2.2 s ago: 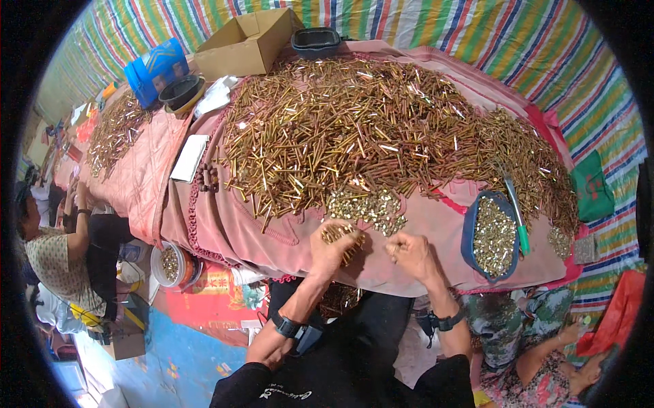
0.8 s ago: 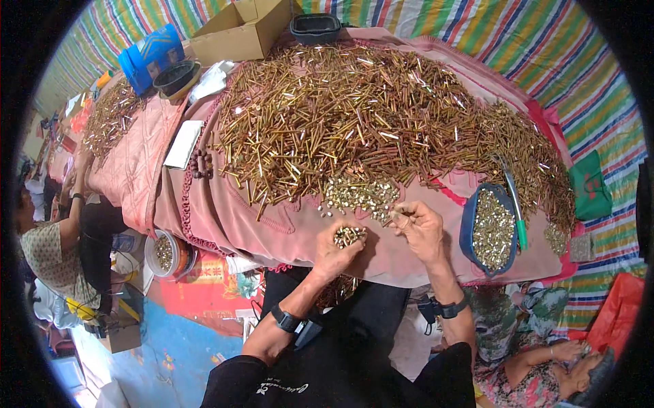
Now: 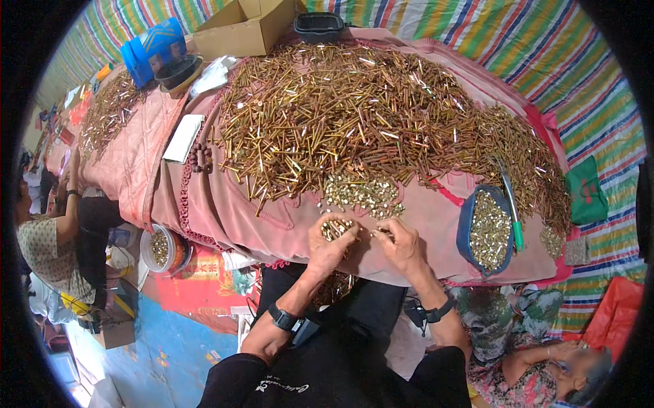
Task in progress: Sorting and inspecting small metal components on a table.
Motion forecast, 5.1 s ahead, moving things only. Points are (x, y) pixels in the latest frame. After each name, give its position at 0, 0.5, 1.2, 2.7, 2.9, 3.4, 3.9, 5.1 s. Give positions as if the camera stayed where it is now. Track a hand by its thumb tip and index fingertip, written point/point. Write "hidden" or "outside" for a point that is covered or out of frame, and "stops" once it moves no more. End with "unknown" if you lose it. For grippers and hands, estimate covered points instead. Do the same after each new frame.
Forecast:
bundle of brass tubes: (336, 231) (359, 235) (364, 232) (365, 230) stops
left hand: (357, 231)/(350, 223) (374, 236)/(370, 226) (377, 233)/(375, 223) stops
right hand: (378, 232)/(382, 225) (382, 231)/(382, 224) (411, 207)/(409, 203) (390, 230)/(386, 224) (386, 233)/(382, 226) (388, 232)/(383, 224) (387, 234)/(383, 226) (386, 232)/(390, 228)

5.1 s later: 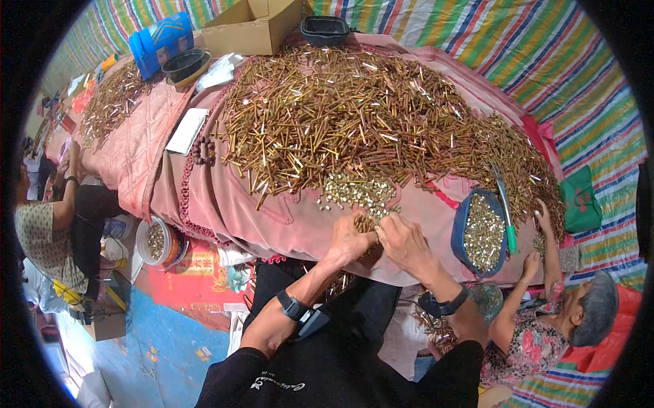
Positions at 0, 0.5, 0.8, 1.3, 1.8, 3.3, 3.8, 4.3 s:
bundle of brass tubes: (365, 226) (368, 226) (369, 226) (369, 225) (368, 226) (363, 230) (346, 219) (347, 227)
left hand: (377, 234)/(370, 223) (378, 235)/(371, 225) (381, 236)/(372, 224) (379, 234)/(372, 224) (380, 236)/(372, 225) (374, 237)/(370, 229) (362, 223)/(358, 214) (362, 231)/(358, 221)
right hand: (382, 231)/(387, 226) (386, 233)/(387, 227) (389, 233)/(385, 225) (386, 231)/(393, 227) (391, 233)/(388, 225) (378, 231)/(383, 227) (372, 257)/(369, 251) (368, 244)/(369, 238)

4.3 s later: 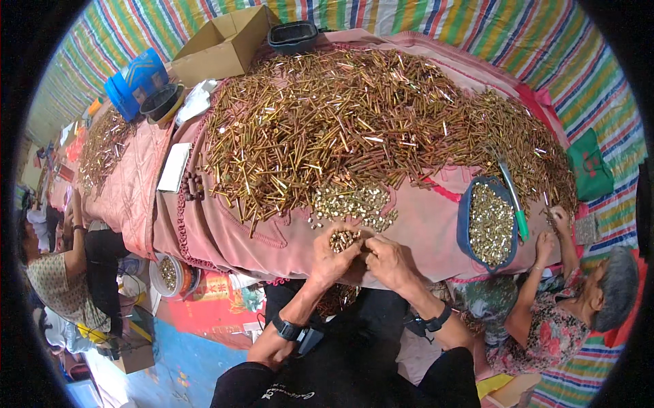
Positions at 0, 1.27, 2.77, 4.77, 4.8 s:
right hand: (369, 254)/(370, 247) (364, 223)/(370, 202) (366, 244)/(363, 226) (385, 203)/(385, 195) (383, 207)/(384, 201)

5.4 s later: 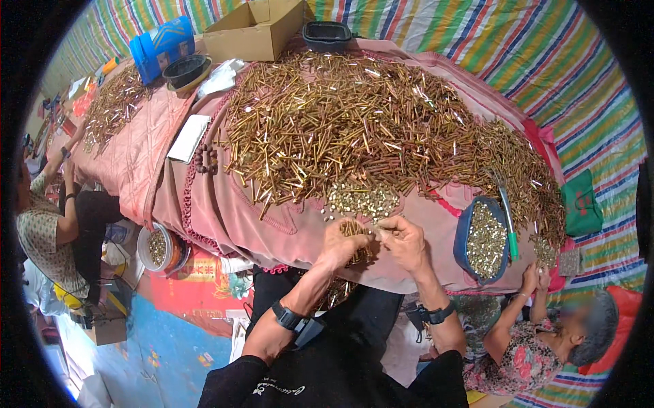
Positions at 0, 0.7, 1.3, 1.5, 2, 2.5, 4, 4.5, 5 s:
bundle of brass tubes: (355, 236) (356, 235) (356, 235) (357, 235) (356, 235) (354, 236) (335, 228) (338, 239) (338, 238)
left hand: (370, 236)/(365, 229) (370, 239)/(365, 228) (371, 241)/(367, 230) (370, 241)/(366, 231) (368, 240)/(364, 231) (369, 240)/(364, 232) (352, 229)/(346, 221) (354, 243)/(348, 233) (352, 240)/(348, 229)
right hand: (380, 232)/(377, 225) (379, 234)/(373, 227) (376, 235)/(375, 227) (374, 238)/(374, 229) (368, 237)/(375, 230) (369, 238)/(375, 234) (365, 262)/(364, 261) (365, 194)/(370, 192) (376, 230)/(379, 226)

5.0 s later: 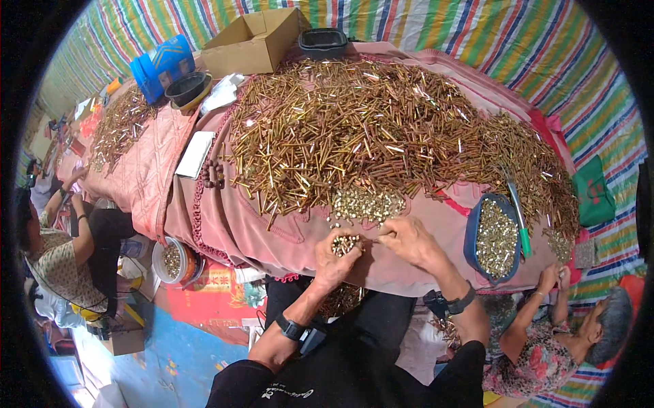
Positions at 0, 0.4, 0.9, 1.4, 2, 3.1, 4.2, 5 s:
bundle of brass tubes: (345, 245) (347, 243) (352, 242) (355, 242) (356, 242) (355, 241) (358, 239) (362, 239)
right hand: (383, 236)/(386, 231) (368, 238)/(368, 233) (375, 237)/(372, 230) (385, 186)/(386, 182) (391, 211)/(395, 196) (407, 241)/(408, 236) (392, 234)/(384, 228) (380, 235)/(374, 228)

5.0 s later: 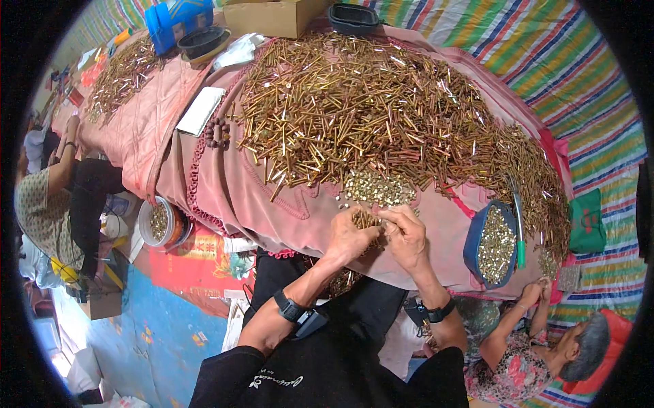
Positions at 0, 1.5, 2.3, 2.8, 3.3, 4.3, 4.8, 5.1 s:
right hand: (388, 222)/(383, 214) (383, 227)/(387, 219) (381, 223)/(386, 219) (380, 224)/(386, 221) (390, 252)/(387, 252) (408, 184)/(413, 181) (386, 221)/(393, 203) (383, 230)/(385, 219)

